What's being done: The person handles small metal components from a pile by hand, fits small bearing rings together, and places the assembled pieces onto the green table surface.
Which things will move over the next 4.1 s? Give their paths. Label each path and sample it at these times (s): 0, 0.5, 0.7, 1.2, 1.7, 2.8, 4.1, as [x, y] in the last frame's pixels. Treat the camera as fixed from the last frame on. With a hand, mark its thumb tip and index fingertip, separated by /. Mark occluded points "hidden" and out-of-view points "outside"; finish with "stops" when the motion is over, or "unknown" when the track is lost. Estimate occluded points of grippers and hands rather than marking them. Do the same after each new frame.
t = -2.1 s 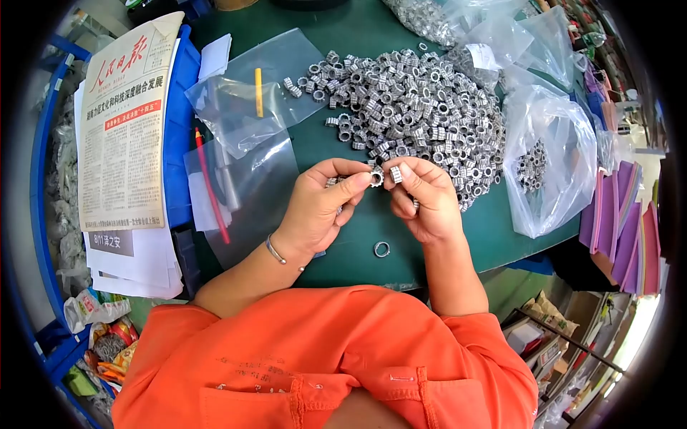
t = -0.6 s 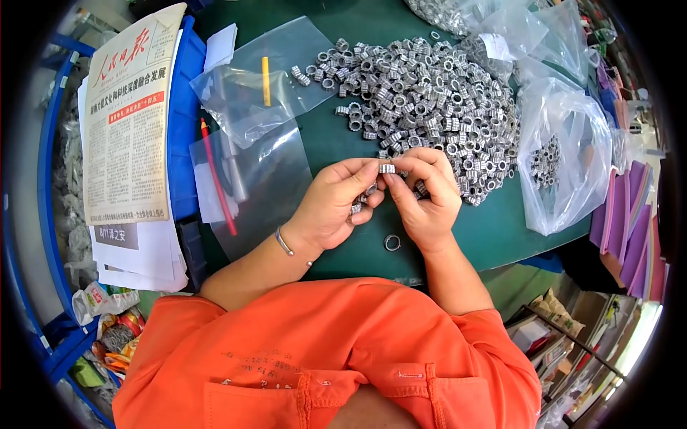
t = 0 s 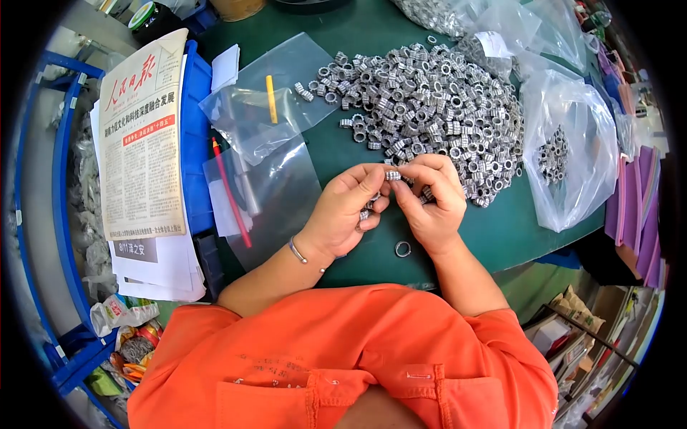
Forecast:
small metal bearing cage: [393, 175] [391, 177] [391, 177] [390, 175] [390, 175] [385, 177] [428, 170]
small metal bearing cage: hidden hidden hidden hidden hidden [371, 184] [387, 174]
handful of metal bearing cages: [368, 207] [364, 211] [364, 209] [361, 213] [360, 211] [365, 202] [356, 177]
left hand: [376, 171]/[395, 174] [375, 172]/[395, 172] [374, 172]/[393, 171] [376, 172]/[387, 175] [374, 170]/[387, 177] [360, 162]/[391, 161] [380, 175]/[383, 164]
right hand: [397, 181]/[403, 169] [398, 180]/[404, 168] [398, 180]/[403, 168] [391, 184]/[398, 171] [395, 183]/[402, 170] [394, 182]/[394, 171] [438, 169]/[419, 163]

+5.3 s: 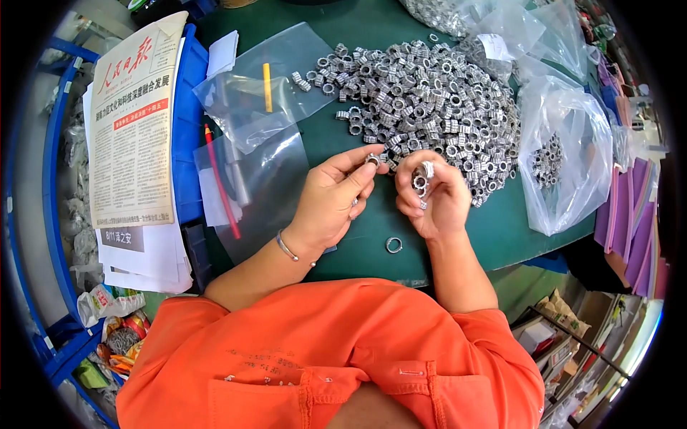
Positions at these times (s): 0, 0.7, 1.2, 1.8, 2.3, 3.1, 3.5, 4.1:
small metal bearing cage: [372, 161] [386, 170] [400, 165] [375, 177] [385, 181] hidden hidden hidden
handful of metal bearing cages: [354, 201] [352, 195] [351, 190] [350, 178] [346, 221] [351, 182] [353, 190] [354, 205]
handful of metal bearing cages: [421, 186] [416, 179] [407, 181] [397, 184] [405, 188] [422, 189] [400, 182] [382, 190]
left hand: [369, 165]/[380, 147] [377, 173]/[382, 164] [347, 148]/[379, 145] [336, 145]/[371, 131] [371, 164]/[372, 171] [336, 139]/[372, 144] [327, 137]/[375, 134] [319, 136]/[368, 126]
right hand: [425, 160]/[406, 158] [387, 180]/[394, 165] [404, 174]/[400, 165] [369, 183]/[375, 164] [377, 182]/[389, 173] [428, 169]/[414, 171] [377, 179]/[378, 168] [357, 189]/[366, 173]

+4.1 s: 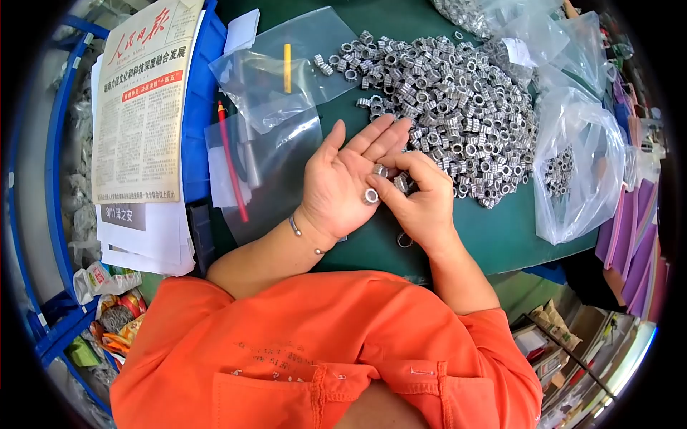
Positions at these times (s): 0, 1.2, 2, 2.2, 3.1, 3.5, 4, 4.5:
handful of metal bearing cages: [400, 182] [410, 202] [465, 217] [473, 216] [510, 156] hidden hidden hidden
left hand: [341, 121]/[392, 116] [328, 118]/[382, 114] [367, 115]/[359, 93] [368, 114]/[356, 88] [440, 104]/[417, 72] [423, 117]/[412, 89] [424, 128]/[415, 102] [410, 129]/[409, 109]
right hand: [375, 179]/[386, 164] [411, 175]/[394, 175] [470, 199]/[464, 195] [477, 196]/[473, 196] [499, 135]/[504, 124] [331, 72]/[313, 65] [326, 37]/[345, 14] [365, 23]/[375, 27]

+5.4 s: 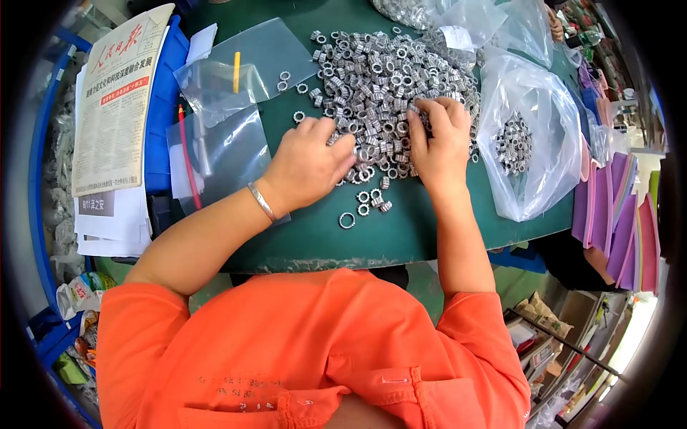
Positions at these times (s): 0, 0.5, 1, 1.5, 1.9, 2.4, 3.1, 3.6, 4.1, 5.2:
small metal bearing cage: [413, 109] [402, 157] [393, 175] [398, 185] [404, 199] [411, 217] hidden hidden hidden hidden
small metal bearing cage: [385, 206] [385, 206] [385, 206] [385, 206] [385, 206] [392, 213] [399, 219] hidden hidden hidden
small metal bearing cage: [377, 201] [377, 201] [377, 201] [377, 201] [377, 201] [377, 201] [377, 201] [376, 200] [413, 205] hidden
left hand: [346, 157]/[345, 142] [344, 149]/[333, 143] [340, 148]/[337, 137] [341, 146]/[339, 137] [337, 142]/[336, 137] unknown
right hand: [416, 116]/[426, 109] [396, 166]/[425, 140] [402, 179]/[409, 162] [404, 187]/[398, 174] [423, 200]/[424, 190] [386, 221]/[393, 205] [402, 226]/[402, 212] [382, 205]/[384, 195] [407, 203]/[404, 190] [390, 197]/[392, 187]

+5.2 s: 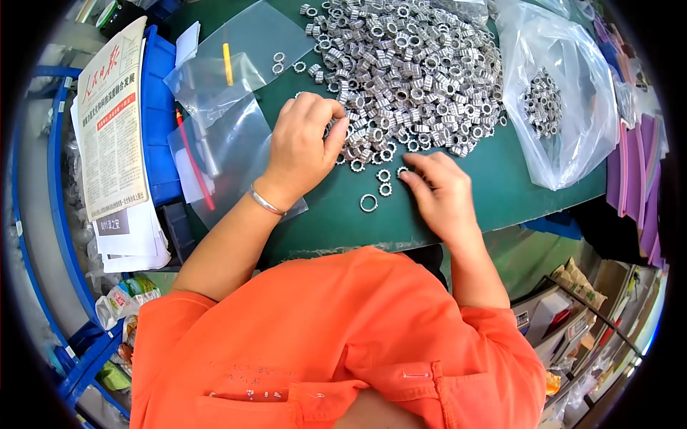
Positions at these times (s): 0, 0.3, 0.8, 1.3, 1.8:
small metal bearing cage: [403, 172] [405, 184] [414, 190] [409, 189] [407, 189]
right hand: [412, 174]/[413, 163] [408, 186]/[406, 175] [420, 185]/[410, 179] [417, 186]/[406, 174] [410, 198]/[412, 183]

